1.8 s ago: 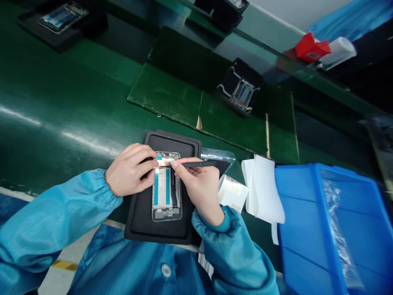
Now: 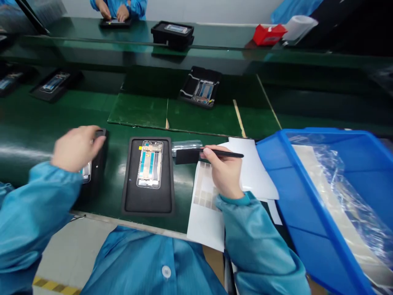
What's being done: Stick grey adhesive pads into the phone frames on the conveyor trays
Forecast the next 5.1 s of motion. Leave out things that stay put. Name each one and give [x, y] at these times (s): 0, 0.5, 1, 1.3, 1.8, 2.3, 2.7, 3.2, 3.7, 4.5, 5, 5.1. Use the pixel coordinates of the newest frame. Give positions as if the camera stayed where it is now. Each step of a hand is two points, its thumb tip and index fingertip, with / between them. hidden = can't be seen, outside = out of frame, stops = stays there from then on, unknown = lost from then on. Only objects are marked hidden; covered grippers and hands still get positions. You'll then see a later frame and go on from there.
black tweezers: [220, 153] [224, 157] [226, 156] [224, 157] [225, 156] [231, 154] [199, 154] [167, 150] [161, 152] stops
thin black adhesive strip: hidden hidden hidden hidden hidden hidden [174, 156] [147, 156] stops
left hand: [104, 138]/[100, 135] [189, 154]/[187, 141] [194, 150]/[191, 149] [194, 150]/[190, 151] [197, 152]/[192, 149] [157, 160]/[158, 152] [152, 192]/[152, 185] [142, 163]/[143, 163] stops
right hand: [205, 150]/[207, 147] [210, 151]/[209, 149] [212, 151]/[212, 149] [209, 154]/[210, 151] [212, 151]/[212, 149] [215, 148]/[217, 149] [182, 151]/[184, 152] [153, 150]/[158, 152] [150, 151]/[154, 153] stops

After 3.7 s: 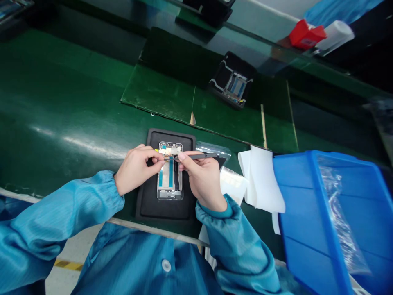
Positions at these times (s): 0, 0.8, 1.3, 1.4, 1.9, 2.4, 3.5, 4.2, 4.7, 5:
black tweezers: [194, 157] [195, 156] [196, 158] [197, 158] [193, 155] [192, 154] [281, 196] [255, 215] stops
left hand: [161, 161]/[163, 164] [163, 162]/[164, 163] [163, 162]/[163, 164] [162, 162]/[163, 164] [158, 160]/[165, 151] [159, 160]/[166, 151] [169, 168]/[184, 157] [217, 194]/[230, 193] stops
right hand: [180, 153]/[181, 155] [180, 153]/[181, 155] [181, 155]/[181, 156] [182, 154]/[182, 156] [178, 151]/[178, 153] [176, 151]/[177, 152] [253, 182]/[253, 182] [240, 205]/[239, 203] stops

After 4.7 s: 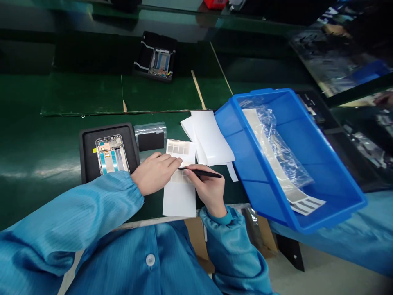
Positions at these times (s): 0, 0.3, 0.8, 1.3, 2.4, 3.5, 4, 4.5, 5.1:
black tweezers: [200, 172] [200, 173] [207, 172] [172, 167] [132, 149] [128, 146] [129, 147] [132, 144] [133, 142]
grey adhesive pad: hidden hidden [175, 171] [142, 171] [109, 159] [108, 154] [108, 155] [110, 151] [110, 151]
left hand: [169, 168]/[179, 164] [170, 168]/[179, 162] [168, 166]/[177, 153] [139, 169]/[142, 157] [89, 160]/[93, 150] [96, 160]/[101, 150] [98, 161]/[106, 150] [100, 163]/[113, 153] [98, 161]/[111, 149]
right hand: [186, 170]/[187, 168] [185, 170]/[187, 168] [190, 170]/[193, 168] [156, 169]/[159, 165] [117, 151]/[124, 151] [112, 147]/[119, 149] [113, 148]/[119, 150] [116, 145]/[123, 146] [117, 143]/[122, 144]

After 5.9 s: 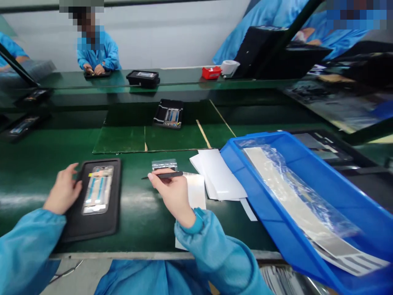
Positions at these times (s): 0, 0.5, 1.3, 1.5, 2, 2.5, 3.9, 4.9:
black tweezers: [163, 175] [200, 171] [195, 173] [197, 172] [200, 170] [201, 170] [159, 194] [163, 177]
black tray with phone frame: [92, 200] [59, 191] hidden hidden hidden hidden hidden hidden
white-taped black tray with phone frame: [169, 114] [169, 114] [159, 117] [143, 127] [122, 127] [121, 199] [137, 214] [137, 214]
left hand: [82, 181]/[80, 163] [159, 140]/[161, 129] [151, 131]/[150, 121] [126, 133]/[121, 126] [92, 123]/[89, 124] [102, 161]/[101, 144] [131, 196]/[133, 198] [127, 186]/[127, 185]
right hand: [151, 174]/[153, 174] [192, 168]/[191, 168] [190, 169]/[187, 170] [191, 168]/[189, 169] [191, 166]/[192, 166] [190, 167]/[192, 166] [145, 195]/[149, 191] [149, 176]/[149, 181]

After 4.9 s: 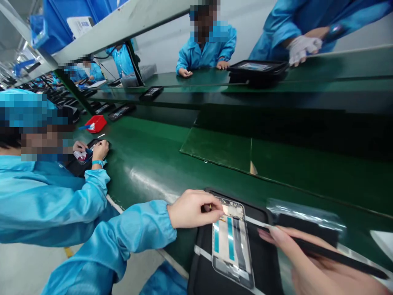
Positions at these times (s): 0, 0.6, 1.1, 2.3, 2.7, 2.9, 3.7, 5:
black tweezers: [322, 252] [270, 228] [265, 227] [377, 281] outside outside outside outside
left hand: [228, 218]/[225, 215] [215, 217]/[219, 215] [217, 217]/[219, 217] [215, 223]/[224, 218] [311, 287]/[307, 281] outside/[330, 293] outside/[332, 291] [281, 270]/[283, 279]
right hand: [275, 227]/[274, 235] [245, 215]/[247, 221] [239, 215]/[242, 221] [311, 244]/[318, 246] outside outside outside outside

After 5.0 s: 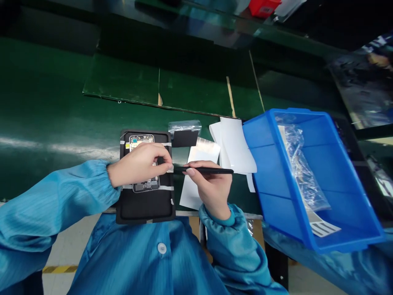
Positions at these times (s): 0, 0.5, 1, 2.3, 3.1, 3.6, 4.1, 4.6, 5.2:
black tweezers: [205, 170] [191, 161] [164, 147] [163, 149] [162, 149] [166, 148] stops
grey adhesive pad: [171, 169] [159, 162] [139, 152] stops
left hand: [169, 164]/[170, 169] [137, 150]/[140, 148] [130, 154]/[133, 154] [130, 153]/[133, 154] [134, 161]/[137, 154] [134, 164]/[141, 156] [132, 168]/[140, 161] [133, 170]/[141, 161] [127, 153]/[114, 159]
right hand: [187, 168]/[189, 165] [172, 158]/[176, 158] [148, 147]/[152, 148] [148, 149]/[151, 149] [148, 149]/[150, 150] [151, 147]/[154, 147] stops

